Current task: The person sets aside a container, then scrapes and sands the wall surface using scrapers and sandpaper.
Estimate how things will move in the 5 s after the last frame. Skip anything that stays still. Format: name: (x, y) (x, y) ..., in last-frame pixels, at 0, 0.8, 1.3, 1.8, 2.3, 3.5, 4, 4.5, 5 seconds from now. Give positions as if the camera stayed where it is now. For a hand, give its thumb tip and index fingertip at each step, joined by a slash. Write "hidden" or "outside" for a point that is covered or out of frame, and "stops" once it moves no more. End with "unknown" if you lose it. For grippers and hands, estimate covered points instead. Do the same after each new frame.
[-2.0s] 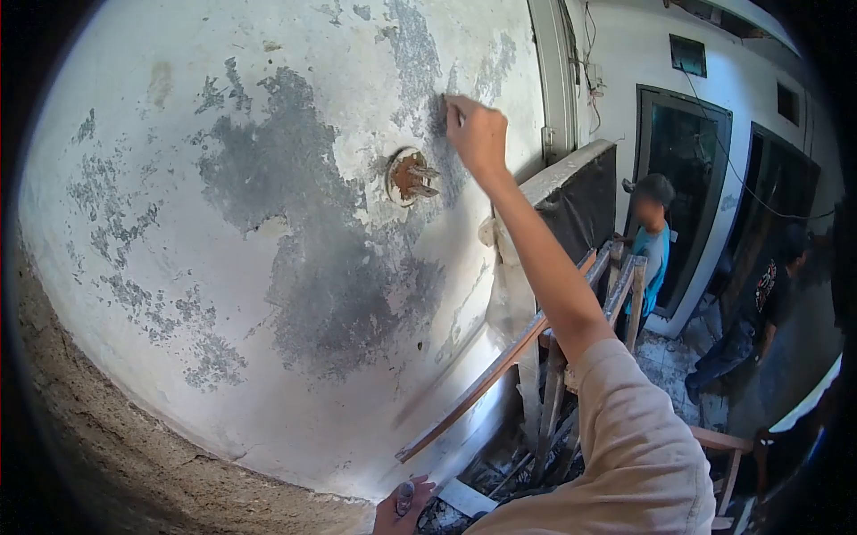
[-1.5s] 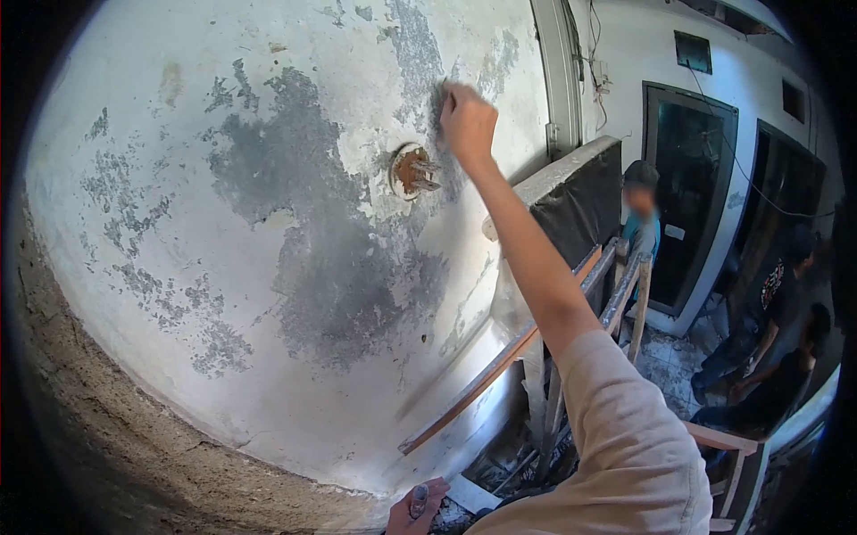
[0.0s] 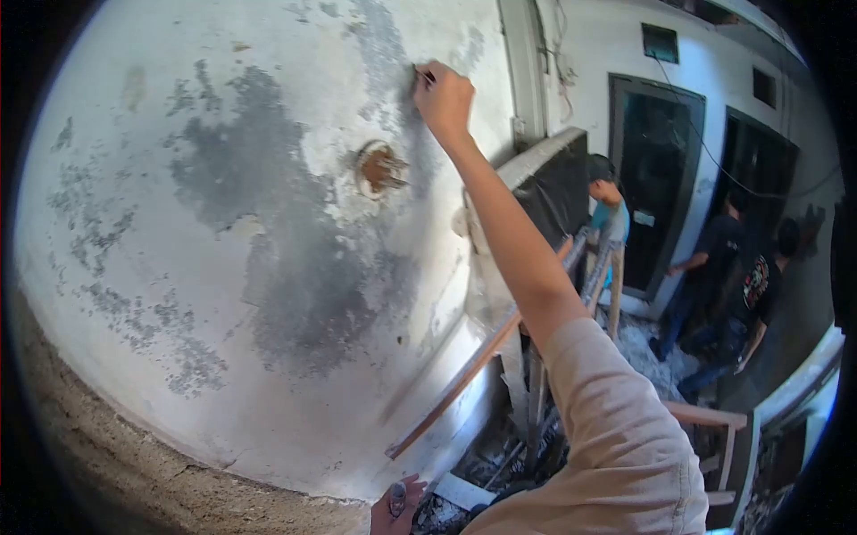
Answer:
flat paint-stained scraper blade: (426, 75) (481, 422) (450, 445) (452, 328) (446, 175) (451, 176) (463, 161) (448, 124) (435, 101)
small crumpled piece of sandpaper: (396, 499) (416, 458) (405, 473) (394, 491) (387, 490) (407, 438) (411, 441) stops
left hand: (417, 496)/(416, 481) (442, 448)/(433, 438) (428, 462)/(422, 458) (405, 478)/(396, 471) (395, 481)/(390, 471) (402, 446)/(402, 432) stops
right hand: (421, 73)/(416, 69) (476, 427)/(469, 418) (448, 452)/(444, 446) (446, 333)/(434, 330) (445, 180)/(438, 177) (457, 176)/(447, 173) (458, 168)/(456, 164) (453, 125)/(452, 122) (435, 106)/(429, 96)

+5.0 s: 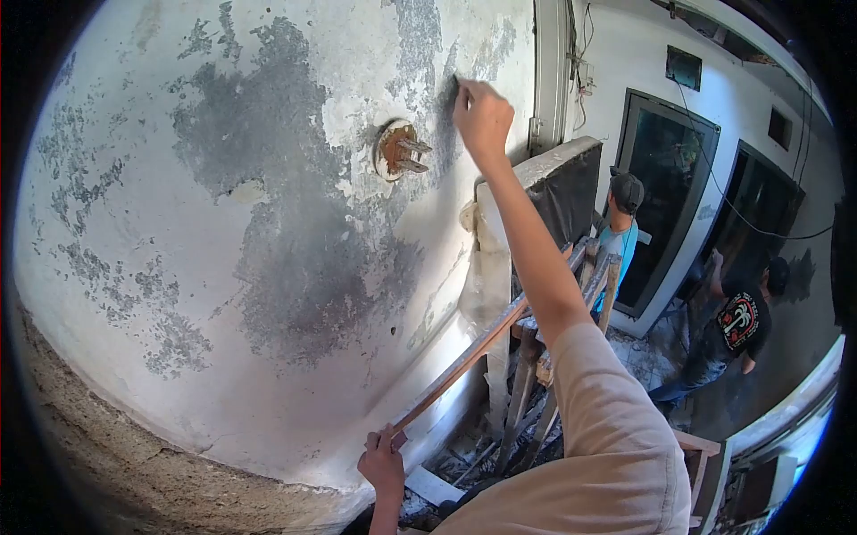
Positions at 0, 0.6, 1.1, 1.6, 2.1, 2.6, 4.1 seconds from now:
flat paint-stained scraper blade: (465, 88) (475, 84) (485, 56) (487, 65) (477, 65) (480, 186) (540, 468)
right hand: (464, 93)/(459, 81) (475, 84)/(472, 78) (482, 55)/(482, 53) (483, 65)/(482, 62) (475, 63)/(475, 60) (467, 185)/(464, 177) (539, 468)/(536, 461)

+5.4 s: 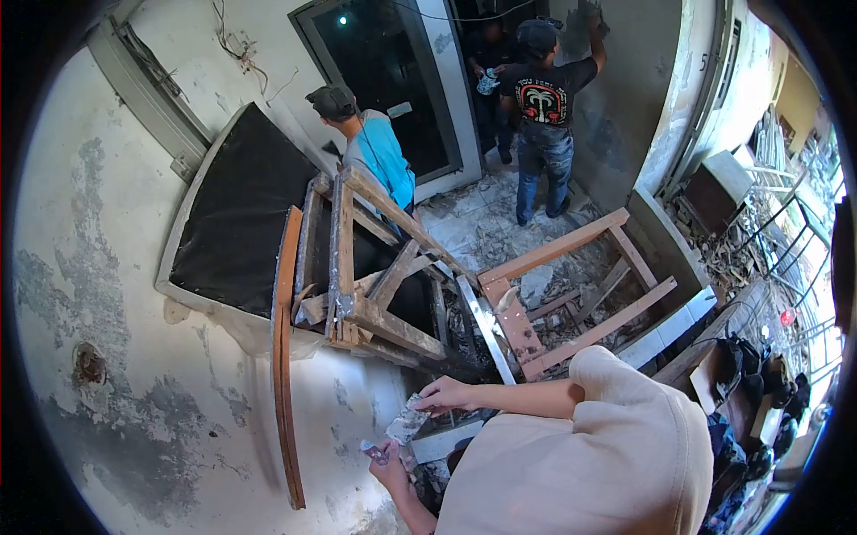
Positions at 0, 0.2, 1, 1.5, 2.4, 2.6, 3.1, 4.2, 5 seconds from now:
flat paint-stained scraper blade: (408, 420) (396, 419) (411, 410) (414, 406) (413, 429) (414, 439) (370, 469) (283, 494) (191, 464)
small crumpled piece of sandpaper: (375, 452) (368, 456) (382, 444) (386, 443) (391, 455) (397, 460) (372, 495) (308, 532) outside
left hand: (393, 442)/(390, 441) (387, 444)/(384, 443) (403, 433)/(402, 431) (404, 431)/(405, 430) (402, 446)/(405, 445) (405, 454)/(406, 454) (372, 483)/(377, 482) (302, 519)/(300, 516) outside/(327, 533)
right hand: (414, 404)/(416, 408) (412, 384)/(411, 398) (423, 370)/(417, 394) (437, 381)/(452, 382) (411, 420)/(402, 419) (411, 433)/(405, 433) (365, 466)/(356, 462) (283, 497)/(278, 495) (193, 462)/(189, 469)

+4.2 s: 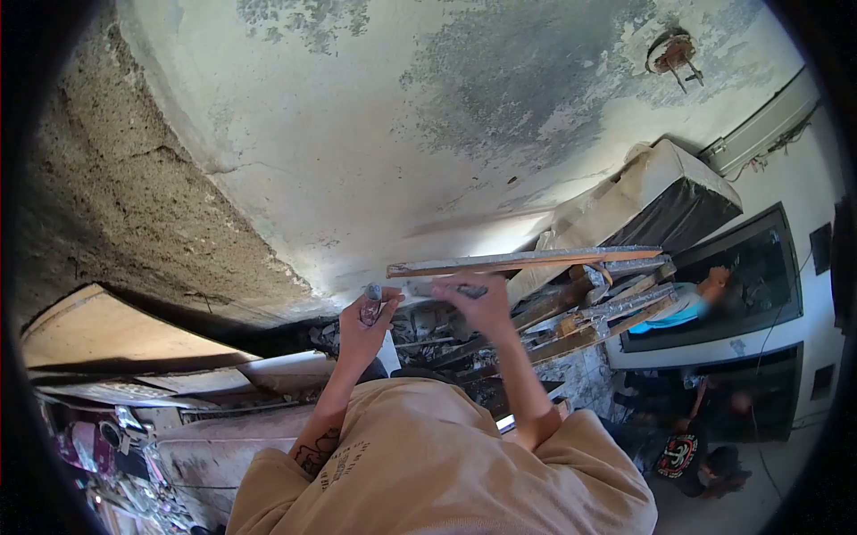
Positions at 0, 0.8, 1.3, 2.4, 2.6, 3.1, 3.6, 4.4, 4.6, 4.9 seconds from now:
flat paint-stained scraper blade: (446, 289) (523, 174) (538, 179) (525, 177) (551, 185) (555, 170) (549, 168) (472, 162) (538, 173) (472, 153)
small crumpled piece of sandpaper: (371, 305) (344, 327) (336, 335) (331, 348) (331, 348) (323, 352) (318, 354) (313, 359) stops
left hand: (396, 302)/(396, 294) (363, 325)/(367, 324) (354, 333)/(359, 333) (354, 343)/(358, 338) (353, 343)/(356, 338) (343, 347)/(347, 341) (339, 350)/(341, 345) (332, 357)/(336, 351) stops
right hand: (441, 289)/(439, 278) (522, 178)/(513, 168) (533, 178)/(527, 172) (535, 176)/(534, 168) (538, 183)/(537, 175) (537, 160)/(535, 152) (506, 150)/(505, 148) (463, 159)/(467, 156) (510, 157)/(523, 155) (460, 152)/(467, 149)

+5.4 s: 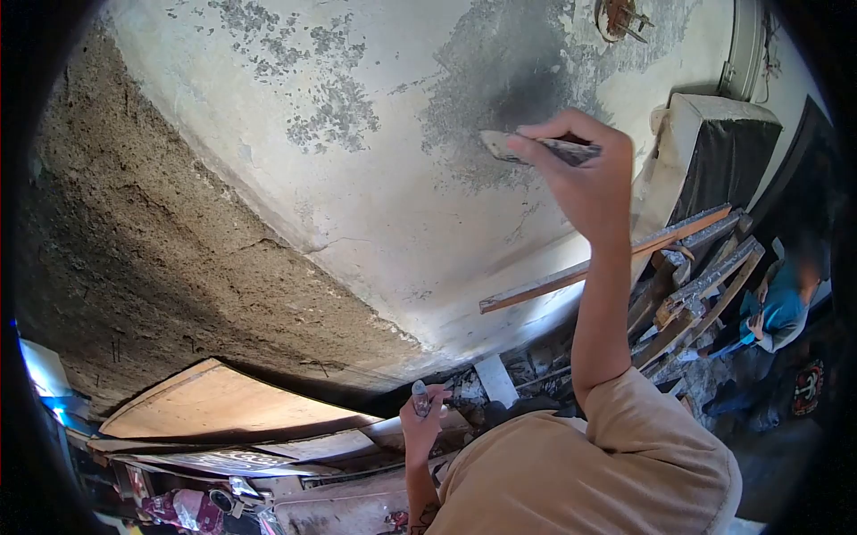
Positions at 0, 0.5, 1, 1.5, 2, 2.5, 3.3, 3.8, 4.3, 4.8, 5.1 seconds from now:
flat paint-stained scraper blade: (540, 148) (476, 159) (491, 164) (542, 148) (471, 163) (528, 125) (493, 125) (447, 153) (369, 248) (373, 273) (402, 207)
small crumpled piece of sandpaper: (420, 400) (421, 402) (420, 401) (414, 405) (419, 403) (410, 409) (408, 413) (410, 411) (409, 412) (399, 420) (402, 419)
left hand: (439, 394)/(441, 388) (438, 397)/(441, 390) (437, 395)/(439, 389) (432, 399)/(433, 392) (437, 399)/(438, 392) (427, 406)/(426, 399) (423, 408)/(423, 401) (425, 407)/(425, 402) (425, 408)/(424, 403) (417, 415)/(415, 409) (418, 414)/(417, 408)
right hand: (513, 146)/(520, 140) (462, 153)/(470, 146) (471, 163)/(482, 158) (507, 140)/(517, 134) (458, 152)/(465, 147) (496, 118)/(501, 116) (459, 123)/(473, 114) (402, 156)/(414, 150) (370, 244)/(362, 243) (372, 271)/(368, 273) (390, 197)/(380, 189)

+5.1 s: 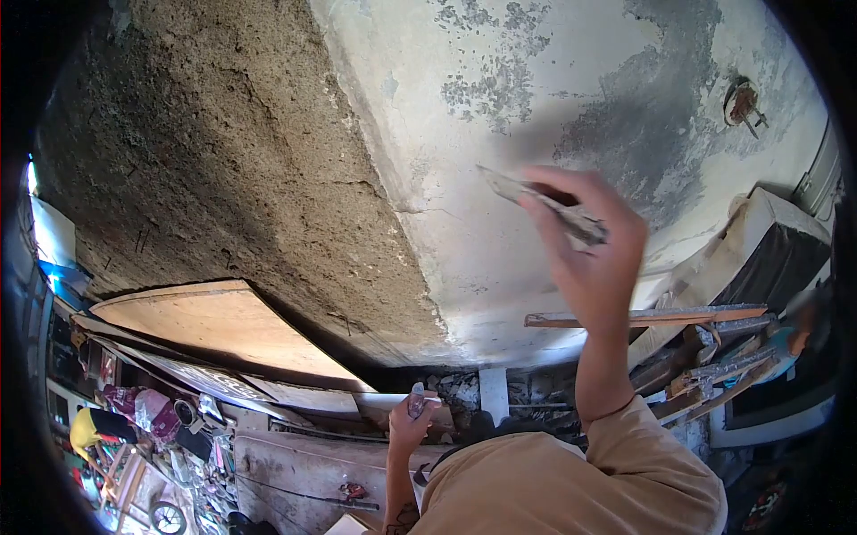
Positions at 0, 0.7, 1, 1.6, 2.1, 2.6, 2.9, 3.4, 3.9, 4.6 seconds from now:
flat paint-stained scraper blade: (546, 206) (500, 194) (581, 90) (482, 93) (569, 70) (493, 106) outside (490, 8) outside hidden
right hand: (537, 192)/(532, 181) (489, 188)/(483, 182) (537, 72)/(534, 58) (467, 96)/(460, 89) (531, 62)/(534, 52) (478, 97)/(481, 87) outside outside outside outside

